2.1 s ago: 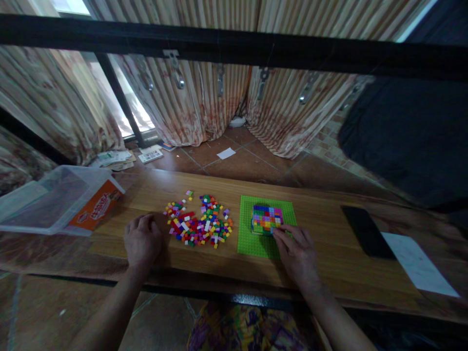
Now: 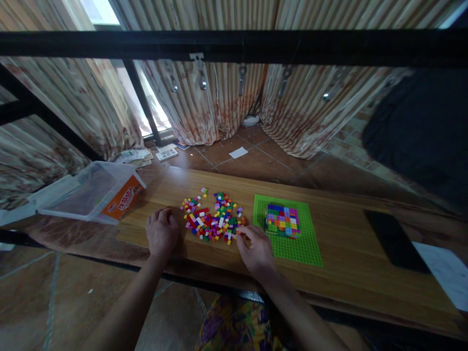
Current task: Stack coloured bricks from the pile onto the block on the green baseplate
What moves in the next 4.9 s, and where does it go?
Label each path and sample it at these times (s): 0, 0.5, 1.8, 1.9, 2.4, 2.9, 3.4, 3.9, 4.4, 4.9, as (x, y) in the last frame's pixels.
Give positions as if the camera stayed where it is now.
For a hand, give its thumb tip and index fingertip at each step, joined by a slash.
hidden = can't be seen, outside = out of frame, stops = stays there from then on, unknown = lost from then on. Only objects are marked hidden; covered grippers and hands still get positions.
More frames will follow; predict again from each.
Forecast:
small orange brick: (242, 235) (270, 241) hidden hidden hidden hidden hidden hidden hidden hidden
small pink brick: hidden hidden hidden hidden hidden hidden hidden (231, 237) (242, 236) (238, 230)
right hand: (238, 234)/(234, 233) (275, 248)/(270, 243) (238, 240)/(236, 244) (237, 238)/(235, 241) (221, 239)/(217, 238) (218, 235)/(217, 239) (224, 234)/(222, 236) (225, 233)/(222, 236) (243, 237)/(238, 235) (239, 232)/(236, 234)

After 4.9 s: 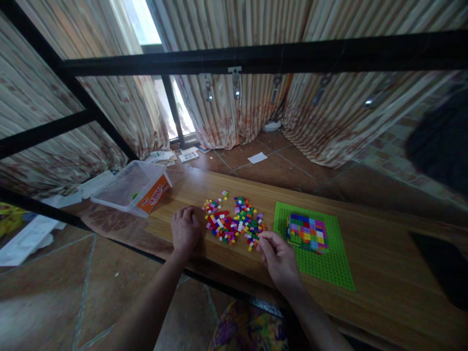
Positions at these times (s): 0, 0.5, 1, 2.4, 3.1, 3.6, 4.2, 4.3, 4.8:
small pink brick: (260, 235) (246, 227) hidden hidden hidden hidden hidden hidden hidden
small red-orange brick: hidden hidden (270, 237) (306, 235) (302, 236) (304, 239) hidden hidden hidden
right hand: (261, 238)/(257, 240) (248, 231)/(243, 228) (272, 239)/(268, 237) (309, 239)/(306, 238) (304, 239)/(299, 238) (307, 241)/(304, 240) (315, 241)/(309, 237) (322, 239)/(317, 233) (309, 236)/(321, 222)

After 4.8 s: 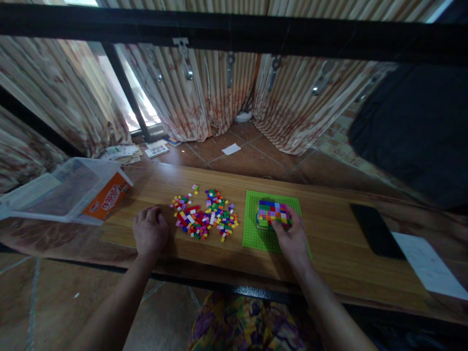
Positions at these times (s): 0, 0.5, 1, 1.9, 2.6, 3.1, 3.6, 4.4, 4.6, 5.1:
small green brick: hidden hidden hidden hidden hidden hidden hidden hidden (261, 243) (270, 226)
right hand: (275, 220)/(285, 206) (274, 220)/(285, 206) (276, 219)/(286, 207) (218, 239)/(219, 242) (222, 236)/(217, 236) (224, 244)/(222, 250) (233, 248)/(230, 254) (249, 253)/(245, 256) (263, 244)/(260, 246) (274, 227)/(272, 226)

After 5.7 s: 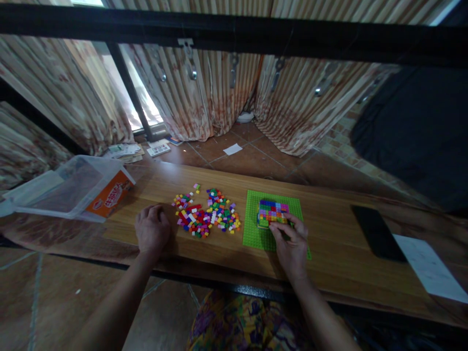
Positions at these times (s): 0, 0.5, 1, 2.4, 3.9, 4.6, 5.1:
right hand: (274, 227)/(272, 226) (277, 230)/(276, 224) (273, 242)/(268, 236) (213, 229)/(209, 229) (282, 225)/(280, 224) (275, 221)/(275, 222) (274, 220)/(273, 223)

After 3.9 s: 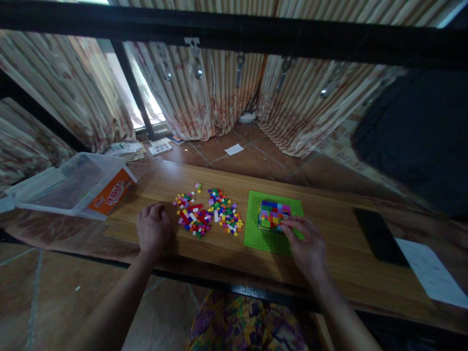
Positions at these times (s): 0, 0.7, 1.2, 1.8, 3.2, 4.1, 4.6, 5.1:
small orange brick: hidden hidden hidden hidden hidden hidden (195, 238) (204, 233)
right hand: (284, 227)/(281, 225) (277, 222)/(276, 223) (276, 221)/(274, 224) (264, 245)/(260, 242) (225, 229)/(220, 229) (211, 227)/(210, 230) (196, 236)/(195, 236) (209, 235)/(204, 239)

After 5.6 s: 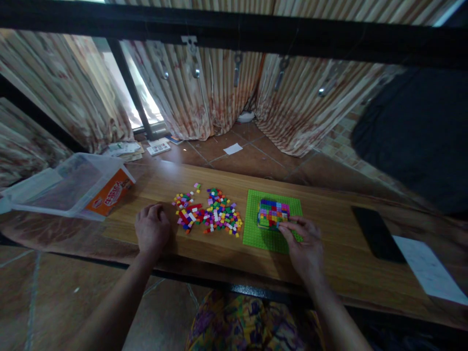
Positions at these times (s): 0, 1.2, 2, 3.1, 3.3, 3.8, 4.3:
small pale yellow brick: hidden hidden hidden (255, 232) (268, 236) (282, 223) (229, 234)
right hand: (282, 228)/(280, 226) (274, 222)/(277, 220) (262, 242)/(259, 239) (258, 235)/(252, 231) (273, 240)/(267, 236) (284, 226)/(280, 225) (230, 239)/(226, 241)

